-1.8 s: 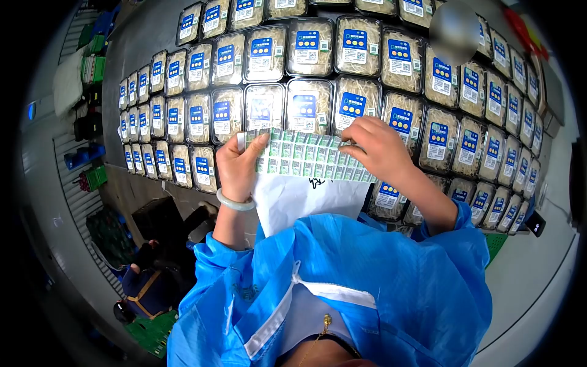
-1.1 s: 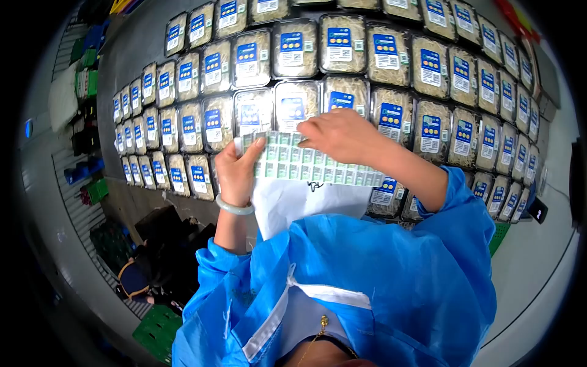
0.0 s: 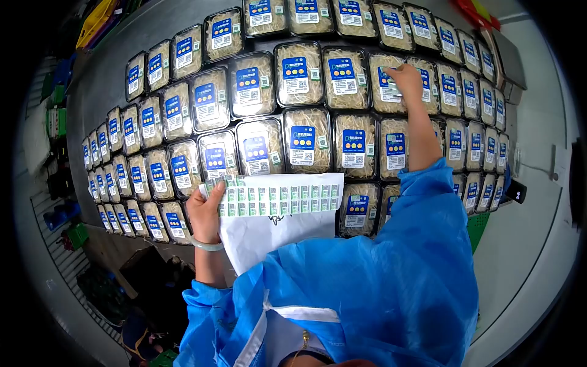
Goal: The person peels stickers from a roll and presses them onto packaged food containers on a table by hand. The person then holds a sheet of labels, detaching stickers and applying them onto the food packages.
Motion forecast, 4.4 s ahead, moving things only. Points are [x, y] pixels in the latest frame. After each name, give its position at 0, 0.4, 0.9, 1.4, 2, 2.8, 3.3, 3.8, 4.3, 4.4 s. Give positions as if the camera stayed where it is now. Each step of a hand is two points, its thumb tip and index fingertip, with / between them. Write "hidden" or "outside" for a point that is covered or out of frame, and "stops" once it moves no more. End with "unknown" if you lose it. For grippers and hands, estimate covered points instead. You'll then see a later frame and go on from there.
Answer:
white backing sheet of green stickers: [278, 217] [272, 217] [260, 217] [250, 219] [245, 220] [249, 227] [262, 246] [251, 263] [220, 259] [220, 244]
left hand: [219, 185]/[222, 183] [218, 185]/[221, 184] [210, 191]/[213, 191] [205, 197]/[207, 199] [204, 197]/[206, 198] [199, 202]/[201, 201] [210, 219]/[211, 213] [202, 233]/[207, 243] [182, 216]/[191, 224] [172, 207]/[182, 213]
right hand: [389, 70]/[396, 71] [337, 59]/[341, 54] [300, 57]/[309, 49] [284, 57]/[292, 45] [241, 67]/[246, 55] [353, 124]/[354, 117] [293, 166]/[302, 147] [233, 240]/[238, 223] [197, 231]/[194, 228] [204, 200]/[209, 190]

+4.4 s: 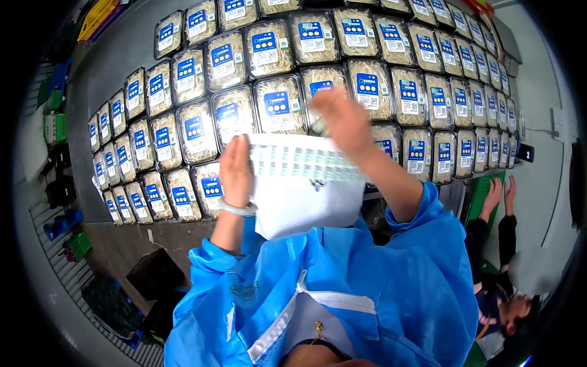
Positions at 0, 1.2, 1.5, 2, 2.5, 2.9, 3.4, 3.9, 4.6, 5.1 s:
white backing sheet of green stickers: [305, 183] [218, 197] [213, 200] [200, 199] [212, 197] [214, 214] [228, 263] [209, 249] [139, 250] [136, 240]
left hand: [240, 139]/[251, 149] [161, 171]/[170, 167] [156, 176]/[165, 175] [146, 188]/[153, 184] [152, 177]/[162, 172] [148, 202]/[156, 196] [156, 251]/[167, 245] [202, 248]/[187, 236] [133, 239]/[132, 232] [139, 225]/[138, 219]
right hand: [314, 105]/[316, 98] [302, 86]/[313, 76] [268, 94]/[272, 83] [340, 114]/[343, 114] [286, 170]/[289, 162] [273, 185]/[279, 168] [267, 234]/[265, 213] [219, 244]/[230, 240] [153, 242]/[160, 235] [150, 234]/[148, 231]

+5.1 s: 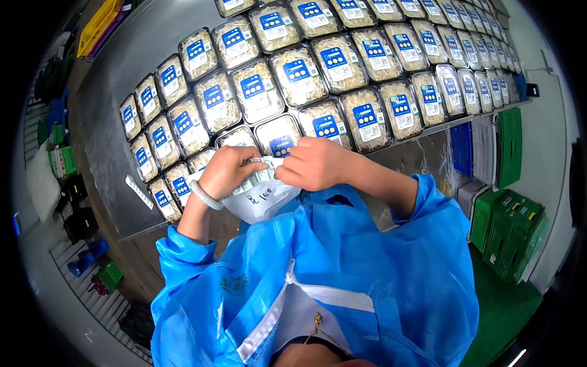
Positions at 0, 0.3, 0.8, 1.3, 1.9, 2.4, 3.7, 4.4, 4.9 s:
white backing sheet of green stickers: [260, 190] [236, 180] [229, 189] [222, 198] [211, 217] [210, 229] [235, 155] [230, 159] [241, 152]
left hand: [262, 168]/[256, 162] [230, 160]/[223, 157] [219, 171]/[211, 168] [212, 186]/[205, 184] [206, 203]/[200, 201] [210, 215]/[205, 212] [189, 165]/[174, 141] [176, 149]/[176, 146] [206, 137]/[200, 135]
right hand: [294, 166]/[294, 161] [364, 107]/[368, 108] [344, 111]/[353, 106] [319, 120]/[332, 106] [274, 140]/[277, 123] [226, 148]/[223, 143] [261, 122]/[279, 117] [266, 125]/[283, 119] [252, 120]/[243, 101]

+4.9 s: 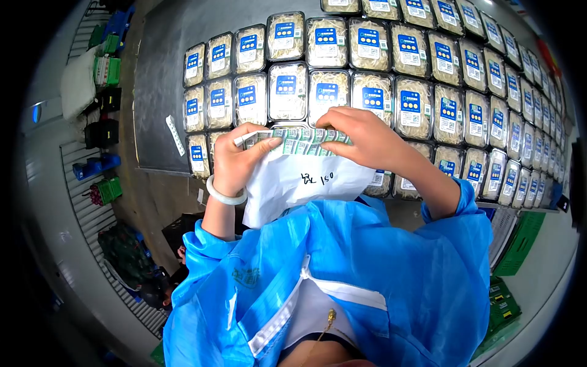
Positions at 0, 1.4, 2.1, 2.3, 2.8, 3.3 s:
white backing sheet of green stickers: [305, 172] [295, 130] [254, 125] [248, 130] [230, 142] [221, 149]
left hand: [277, 143]/[272, 138] [260, 92]/[258, 91] [213, 94]/[213, 92] [206, 103]/[206, 100] [191, 121]/[192, 118] [195, 127]/[195, 128]
right hand: [327, 150]/[325, 127] [393, 71]/[391, 70] [378, 85]/[381, 81] [368, 87]/[375, 82] [321, 85]/[328, 76] [277, 74]/[282, 68]

